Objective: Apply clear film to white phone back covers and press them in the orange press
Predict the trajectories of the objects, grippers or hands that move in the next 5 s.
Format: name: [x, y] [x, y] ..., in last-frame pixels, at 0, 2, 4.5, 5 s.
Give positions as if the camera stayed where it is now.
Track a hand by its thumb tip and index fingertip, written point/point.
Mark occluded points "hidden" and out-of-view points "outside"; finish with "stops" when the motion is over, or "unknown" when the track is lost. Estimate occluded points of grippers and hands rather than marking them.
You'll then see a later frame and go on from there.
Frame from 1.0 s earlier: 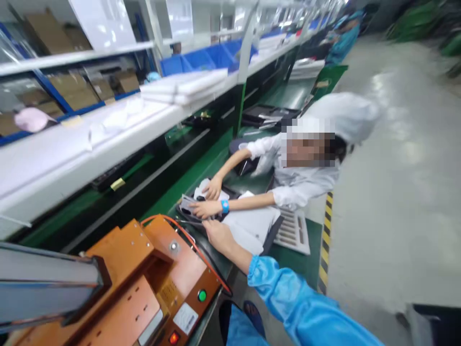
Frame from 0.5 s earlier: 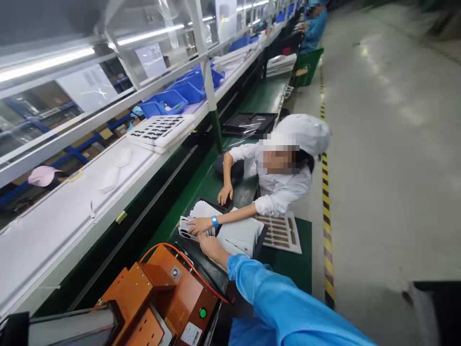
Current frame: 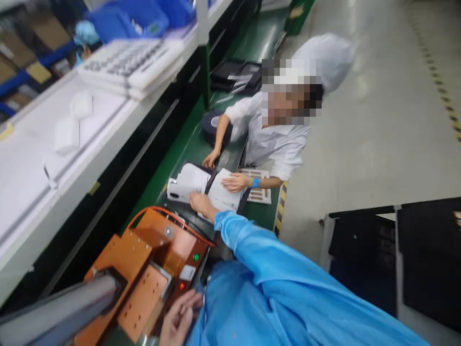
stack of black plastic trays: [235, 75] [235, 75] [267, 58] [297, 15]
white phone back cover: [182, 194] [202, 198] hidden hidden
right hand: [189, 208]/[190, 201] [333, 261]/[332, 257] [305, 56]/[303, 59] [306, 51]/[302, 57]

